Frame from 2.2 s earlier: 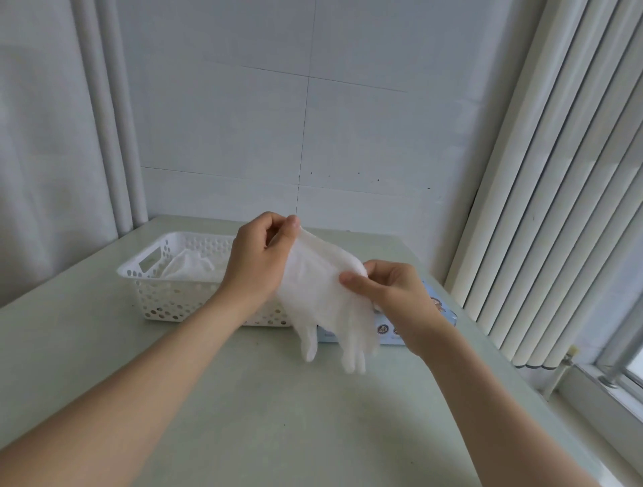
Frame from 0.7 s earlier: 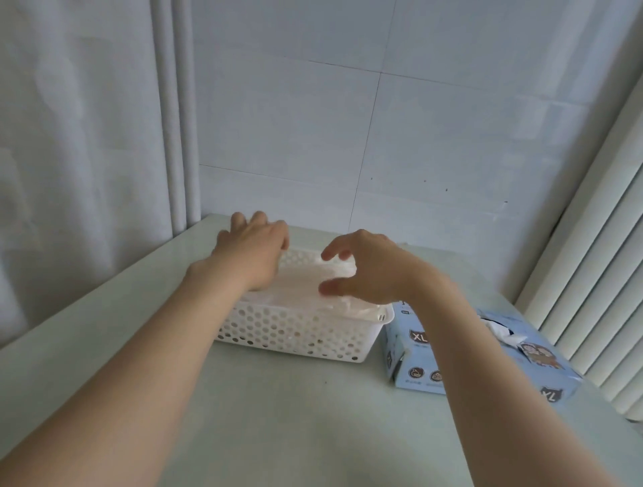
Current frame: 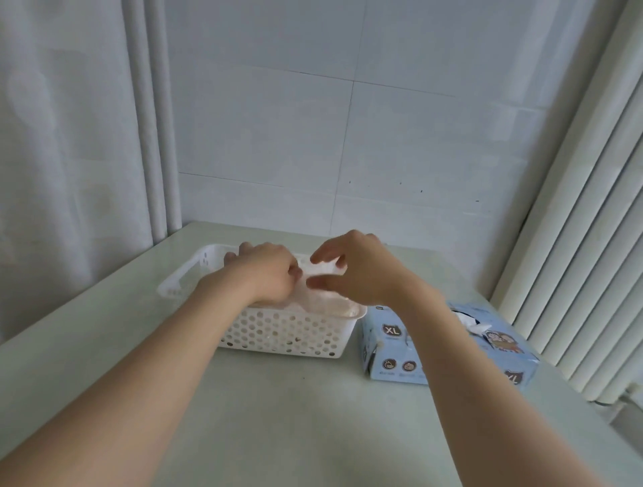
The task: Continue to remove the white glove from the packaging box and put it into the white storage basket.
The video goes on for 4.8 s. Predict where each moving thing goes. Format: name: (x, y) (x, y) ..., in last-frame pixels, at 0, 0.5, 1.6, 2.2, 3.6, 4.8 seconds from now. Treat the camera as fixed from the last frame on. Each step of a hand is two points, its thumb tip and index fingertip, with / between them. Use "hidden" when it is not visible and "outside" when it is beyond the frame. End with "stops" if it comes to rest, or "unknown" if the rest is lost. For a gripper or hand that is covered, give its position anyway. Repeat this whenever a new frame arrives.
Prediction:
white disposable glove: (470, 323) (470, 323) (483, 290) (432, 326) (386, 306) (276, 286)
left hand: (294, 265)/(292, 283) (382, 329)/(398, 322) (414, 363)/(424, 329) (417, 279)/(417, 287) (352, 236)/(342, 253) (244, 250)/(241, 228)
right hand: (308, 281)/(312, 262) (442, 302)/(430, 290) (510, 247)/(496, 262) (436, 266)/(437, 286) (399, 306)/(400, 312) (301, 273)/(296, 253)

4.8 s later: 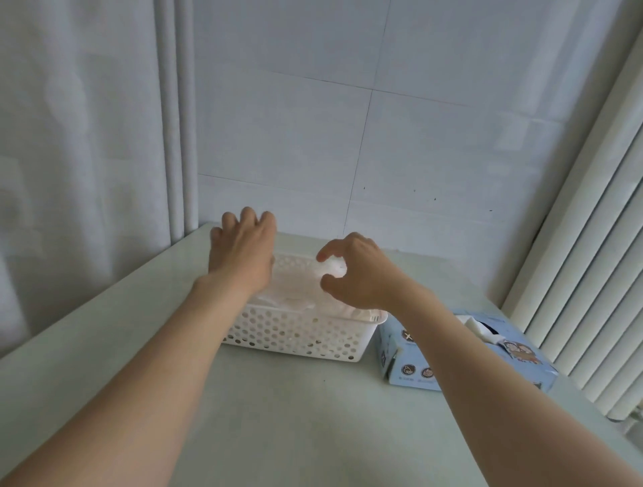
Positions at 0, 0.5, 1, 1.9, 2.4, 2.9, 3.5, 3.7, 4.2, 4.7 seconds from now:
white disposable glove: (299, 289) (324, 291) (295, 288) stops
white disposable glove: (480, 329) (480, 329) (475, 326) (467, 321) (467, 318) (520, 314) (484, 346) (468, 349) (441, 371) (431, 347)
left hand: (268, 253)/(266, 231) (306, 300)/(306, 280) (390, 299)/(401, 295) (439, 368)/(433, 330) (436, 370)/(444, 324) (432, 370)/(428, 342) (455, 311)/(452, 324) (442, 305)/(442, 322) (437, 303)/(449, 314) (404, 271)/(419, 282)
right hand: (325, 277)/(319, 257) (365, 281)/(347, 273) (441, 319)/(425, 295) (478, 297)/(469, 302) (475, 297)/(462, 309) (575, 273)/(551, 278) (493, 280)/(479, 294) (483, 289)/(474, 301) (440, 317)/(433, 304) (440, 305)/(455, 319)

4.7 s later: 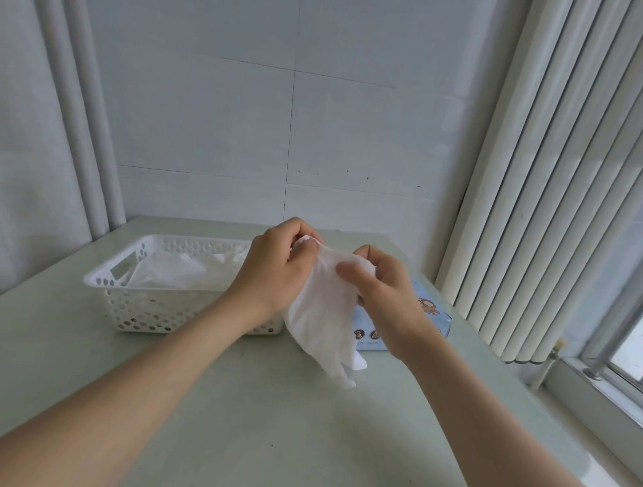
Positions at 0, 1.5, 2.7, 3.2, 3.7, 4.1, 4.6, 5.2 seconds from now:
white disposable glove: (325, 306) (217, 268) stops
white disposable glove: hidden (349, 283) (349, 283) (352, 291) (368, 284) (360, 282) (379, 275) (363, 287)
left hand: (306, 241)/(319, 250) (229, 274)/(232, 257) (304, 262)/(318, 259) (351, 329)/(345, 298) (345, 329)/(358, 290) (342, 332)/(348, 297) (343, 329)/(351, 295) (341, 300)/(354, 286)
right hand: (339, 269)/(353, 280) (246, 284)/(232, 276) (371, 293)/(351, 280) (364, 278)/(360, 288) (387, 255)/(382, 258) (368, 270)/(362, 275) (412, 241)/(399, 249) (377, 247)/(374, 257)

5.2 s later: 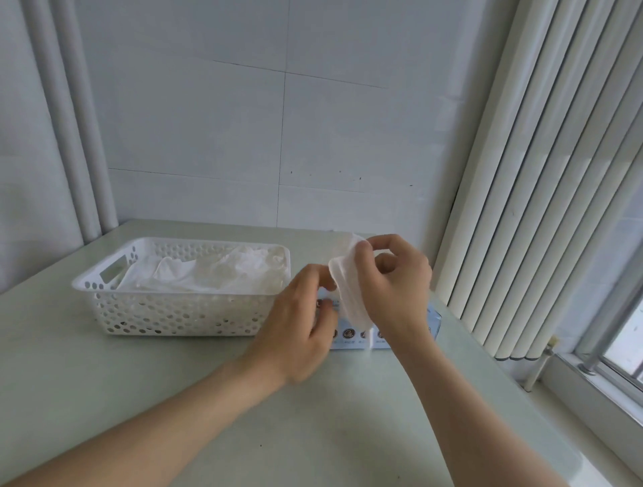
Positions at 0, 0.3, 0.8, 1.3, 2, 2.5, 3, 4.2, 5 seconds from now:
white disposable glove: (349, 286) (333, 293) (310, 296) (293, 299) (234, 250) (211, 270) (217, 272) (200, 270) (200, 270)
white disposable glove: hidden hidden hidden hidden hidden (372, 286) (372, 286) (341, 293) (353, 288)
left hand: (329, 299)/(342, 285) (332, 259)/(326, 286) (298, 234)/(278, 264) (272, 207)/(274, 226) (181, 203)/(175, 218) (149, 239)/(142, 229) (213, 282)/(216, 257) (340, 332)/(334, 309) (341, 330)/(344, 294)
right hand: (365, 246)/(362, 256) (347, 248)/(350, 253) (339, 263)/(342, 281) (318, 262)/(329, 269) (262, 205)/(269, 200) (237, 235)/(239, 227) (247, 284)/(226, 277) (356, 279)/(351, 289) (364, 273)/(364, 285)

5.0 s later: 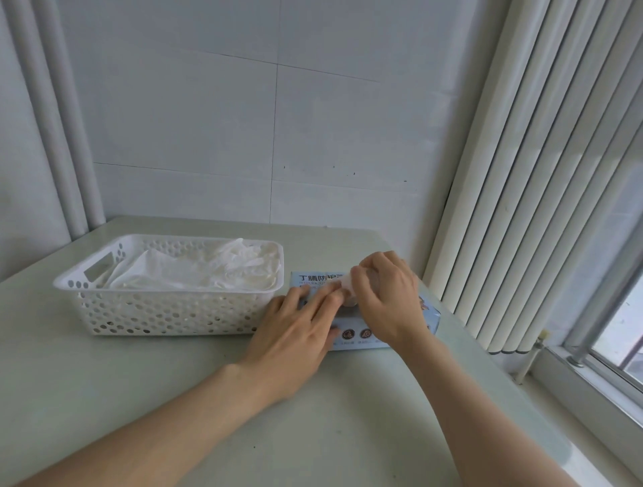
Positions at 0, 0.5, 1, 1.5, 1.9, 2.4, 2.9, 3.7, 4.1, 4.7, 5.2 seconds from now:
white disposable glove: (348, 284) (366, 273) (353, 284) (330, 300) (317, 315) (308, 319) (301, 311) (236, 260) (227, 256) (194, 269) (188, 268)
left hand: (336, 327)/(339, 290) (339, 325)/(338, 307) (331, 325)/(336, 305) (346, 284)/(325, 309) (309, 257)/(316, 279) (310, 256)/(305, 271) (281, 241)/(295, 244) (187, 185)/(198, 183) (171, 190)/(179, 194) (130, 238)/(164, 238) (207, 278)/(214, 270)
right hand: (359, 269)/(359, 282) (406, 238)/(396, 245) (384, 227)/(385, 246) (351, 257)/(360, 278) (342, 262)/(329, 242) (315, 267)/(329, 282) (309, 278)/(324, 286) (254, 231)/(263, 245) (280, 227)/(267, 222) (215, 250)/(219, 238) (226, 272)/(230, 286)

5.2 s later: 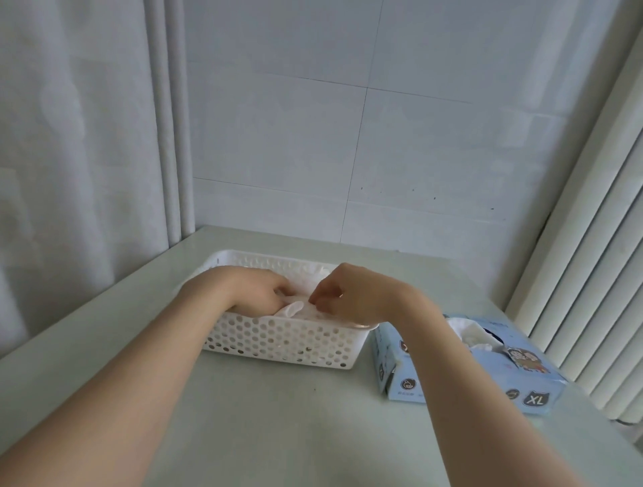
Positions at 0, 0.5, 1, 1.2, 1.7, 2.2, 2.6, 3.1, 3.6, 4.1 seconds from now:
white disposable glove: (299, 301) (361, 322) stops
white disposable glove: (472, 334) (472, 334) (446, 327) (429, 328) (439, 331) (451, 324) (501, 301) (454, 331) (414, 329) (384, 327)
left hand: (301, 304)/(303, 295) (323, 264)/(327, 269) (441, 366)/(433, 349) (443, 377)/(430, 341) (439, 377)/(426, 344) (438, 377)/(425, 354) (440, 376)/(425, 349) (461, 303)/(450, 335) (419, 266)/(406, 299) (390, 228)/(390, 238)
right hand: (319, 301)/(322, 315) (386, 273)/(358, 277) (464, 337)/(438, 317) (443, 328)/(442, 325) (458, 314)/(447, 310) (478, 300)/(473, 300) (569, 269)/(559, 269) (482, 290)/(481, 300) (447, 300)/(438, 309) (407, 288)/(422, 268)

